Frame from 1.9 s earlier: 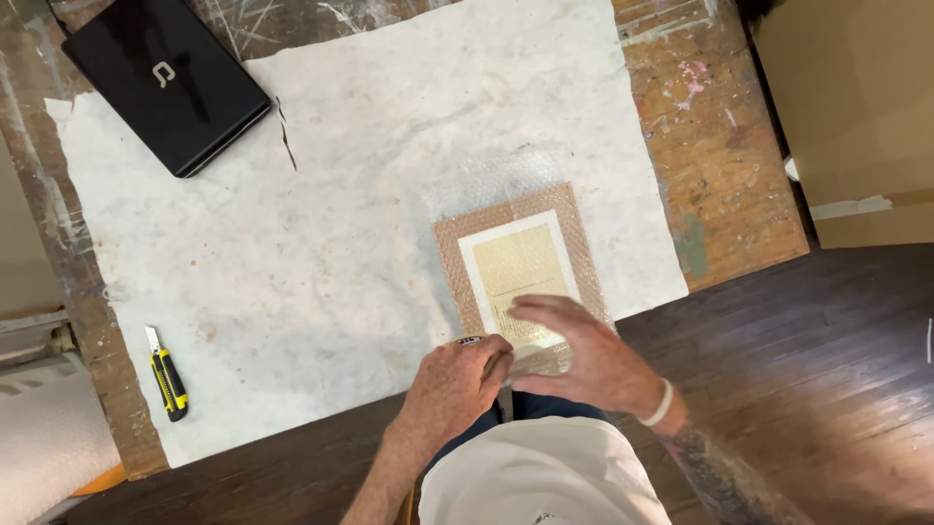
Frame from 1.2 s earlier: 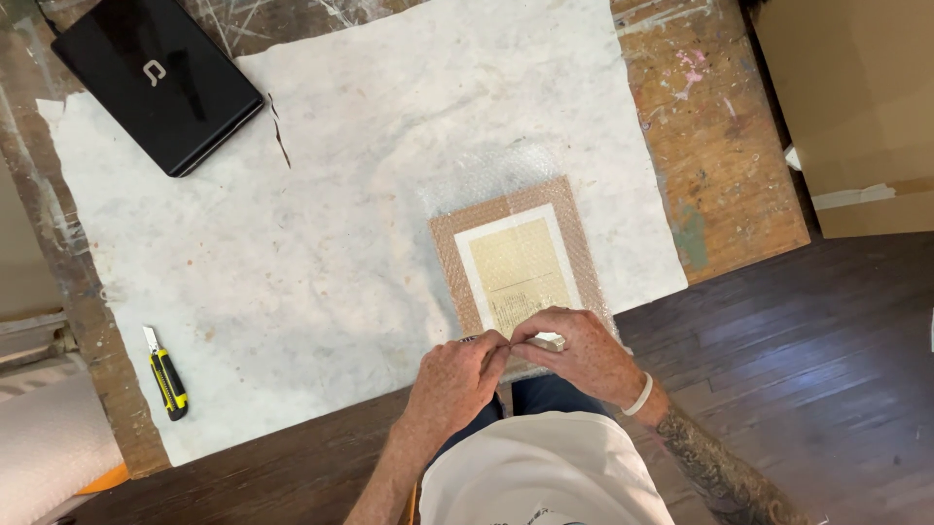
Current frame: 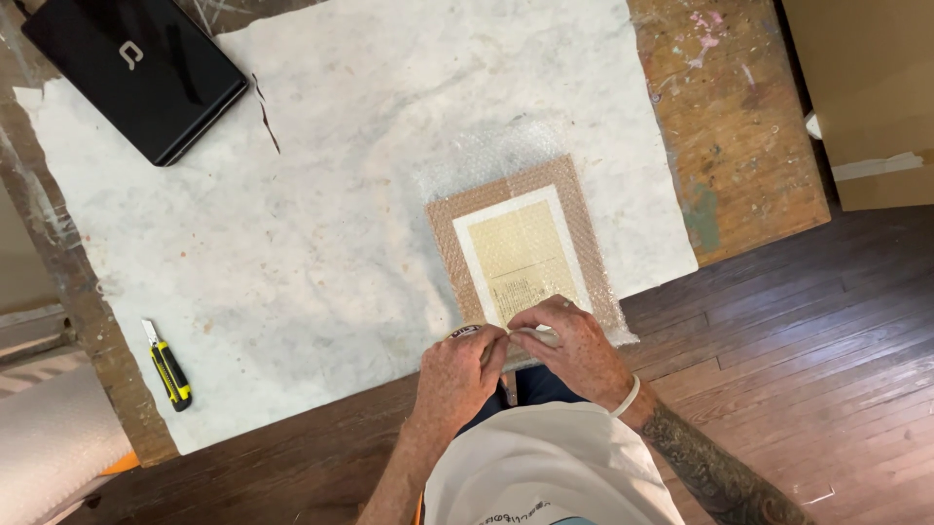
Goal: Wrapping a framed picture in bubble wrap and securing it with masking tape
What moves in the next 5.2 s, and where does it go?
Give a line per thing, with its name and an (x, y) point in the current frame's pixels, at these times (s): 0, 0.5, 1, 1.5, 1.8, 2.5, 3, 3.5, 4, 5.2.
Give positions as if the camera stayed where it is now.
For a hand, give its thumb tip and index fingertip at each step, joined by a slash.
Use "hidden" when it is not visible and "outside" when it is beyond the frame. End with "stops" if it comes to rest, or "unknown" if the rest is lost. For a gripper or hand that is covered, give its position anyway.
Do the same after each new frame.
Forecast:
bubble-wrapped framed picture: (520, 260) (520, 260) (520, 260) (518, 258) (517, 258) (511, 258) (515, 266) (520, 279) (519, 283) (504, 297)
roll of masking tape: (466, 338) (391, 336) (389, 333) (384, 340) stops
strip of masking tape: hidden hidden (642, 351) (623, 350) (621, 342) (617, 326) (614, 314) (608, 312) (609, 306) (550, 327)
left hand: (503, 342)/(503, 345) (417, 327)/(417, 318) (418, 335)/(379, 301) (548, 370)/(548, 362) (536, 359)/(545, 348) (537, 346)/(544, 339) (537, 346)/(543, 337) (546, 362)/(556, 348) (534, 348)/(558, 339) (534, 348)/(541, 342)
right hand: (517, 338)/(513, 327) (532, 353)/(532, 344) (619, 366)/(632, 341) (608, 368)/(613, 339) (592, 365)/(593, 338) (587, 345)/(590, 314) (593, 330)/(603, 300) (592, 326)/(604, 296) (589, 327)/(602, 288) (544, 338)/(543, 320)

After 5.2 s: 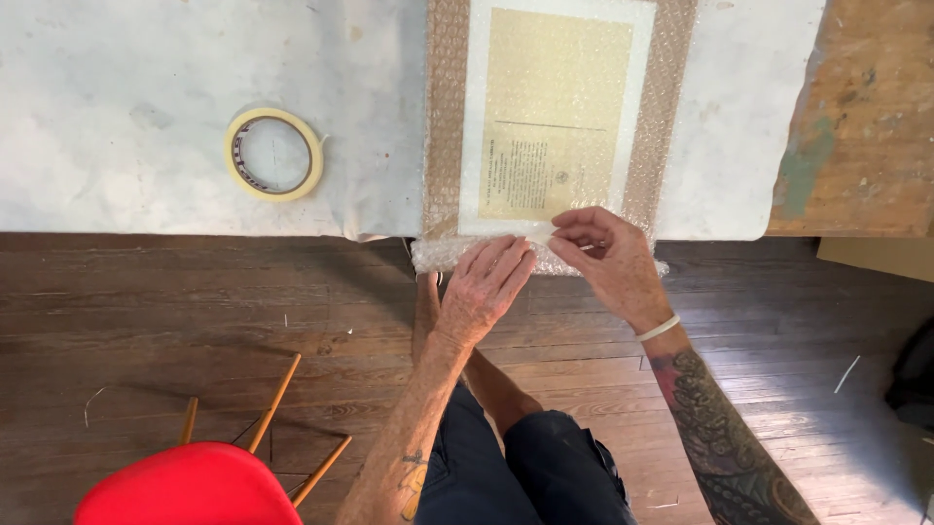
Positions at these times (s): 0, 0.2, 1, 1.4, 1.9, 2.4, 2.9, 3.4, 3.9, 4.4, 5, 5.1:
strip of masking tape: (562, 233) (553, 233) (529, 251) (536, 258) (532, 246) (532, 244) (543, 245) (547, 241) (547, 230) (554, 223) (554, 233) (554, 233)
right hand: (548, 247)/(554, 221) (572, 249)/(567, 234) (552, 264)/(532, 237) (554, 275)/(525, 226) (548, 261)/(525, 223) (547, 255)/(532, 220) (551, 238)/(544, 216) (552, 230)/(552, 213) (548, 211)/(561, 183) (553, 199)/(568, 193) (657, 245)/(695, 217) (646, 260)/(660, 244)

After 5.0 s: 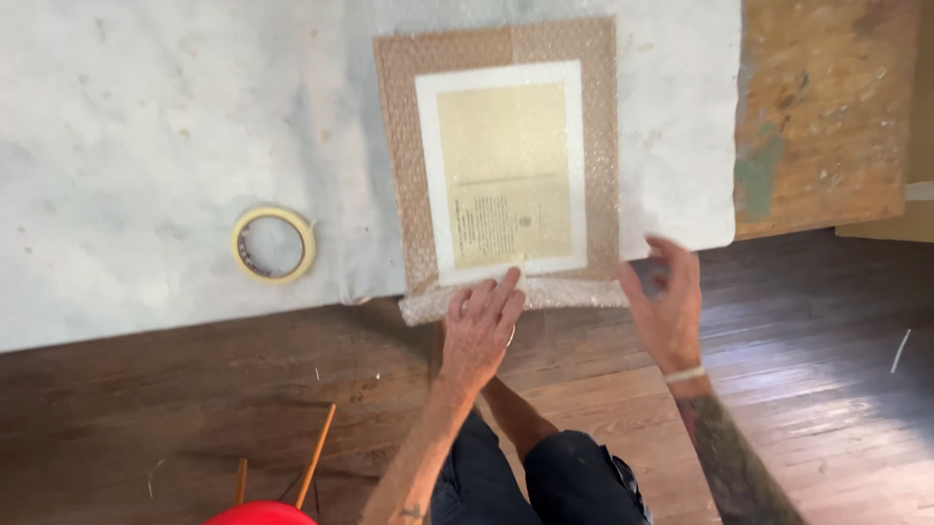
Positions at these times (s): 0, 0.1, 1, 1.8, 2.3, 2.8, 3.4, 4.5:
bubble-wrapped framed picture: (504, 171) (505, 174) (505, 170) (498, 192) (496, 190) (459, 160) (518, 195) (513, 167)
left hand: (502, 301)/(517, 294) (507, 302)/(522, 291) (557, 303)/(540, 257) (541, 311)/(516, 350) (560, 319)/(513, 350) (349, 272)/(348, 255) (497, 67)/(479, 55) (439, 219)/(412, 205)
right hand: (620, 269)/(651, 237) (615, 283)/(630, 263) (597, 274)/(608, 272) (589, 300)/(597, 316) (372, 138)/(351, 134) outside (634, 208)/(631, 225) (626, 250)/(630, 245)

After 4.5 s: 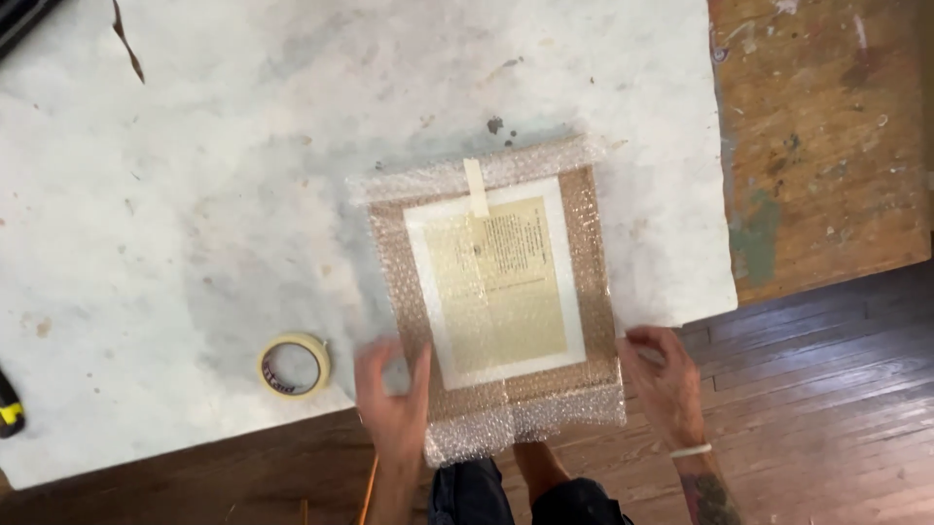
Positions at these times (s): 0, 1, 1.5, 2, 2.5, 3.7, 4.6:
bubble-wrapped framed picture: (496, 284) (501, 281) (502, 280) (502, 302) (499, 280) stops
left hand: (428, 354)/(402, 342) (452, 440)/(452, 415) (449, 443)/(434, 414) (390, 318)/(374, 296) (381, 200)/(390, 198) (399, 242)/(406, 205) (457, 227)/(470, 185)
right hand: (620, 347)/(626, 336) (611, 399)/(607, 391) (609, 407)/(611, 400) (616, 286)/(627, 262) (574, 167)/(560, 166) (478, 229)/(452, 213) (490, 180)/(477, 155)

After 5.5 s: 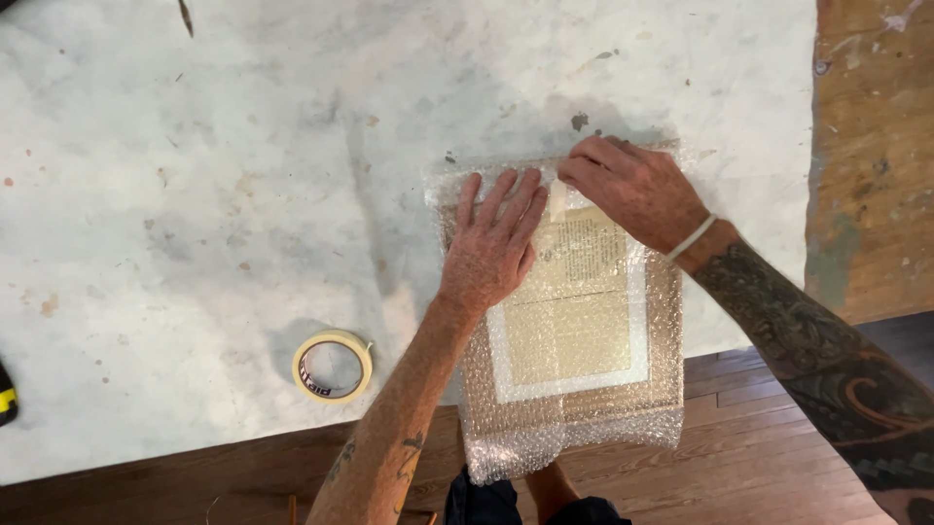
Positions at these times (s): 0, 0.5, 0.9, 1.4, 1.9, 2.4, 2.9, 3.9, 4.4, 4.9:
strip of masking tape: (558, 193) (562, 201) (561, 209) (603, 234) (555, 199) stops
right hand: (576, 179)/(571, 171) (575, 216)/(583, 194) (574, 214)/(572, 212) (620, 248)/(620, 236) (567, 197)/(581, 188) (561, 188)/(574, 181) (559, 186)/(578, 187) (571, 182)/(588, 176) (614, 185)/(614, 175) (609, 196)/(592, 189)

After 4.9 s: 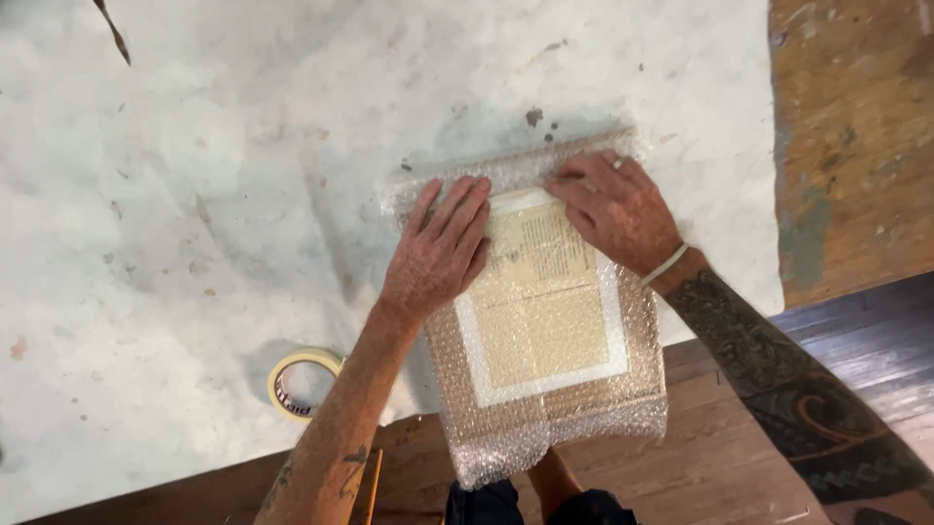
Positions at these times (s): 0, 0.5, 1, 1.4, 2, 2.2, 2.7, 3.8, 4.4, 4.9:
left hand: (488, 236)/(488, 205) (479, 242)/(487, 202) (481, 248)/(482, 217) (480, 259)/(484, 219) (510, 392)/(507, 355) (489, 459)/(436, 447) (495, 445)/(484, 434) (490, 469)/(477, 452) (483, 456)/(487, 446) (485, 450)/(472, 437)
right hand: (565, 192)/(547, 187) (557, 209)/(533, 186) (533, 224)/(509, 200) (652, 318)/(666, 303) (621, 401)/(631, 403) (619, 406)/(620, 398) (624, 438)/(676, 374) (527, 463)/(518, 462) (526, 451)/(516, 448) (514, 446)/(519, 420)

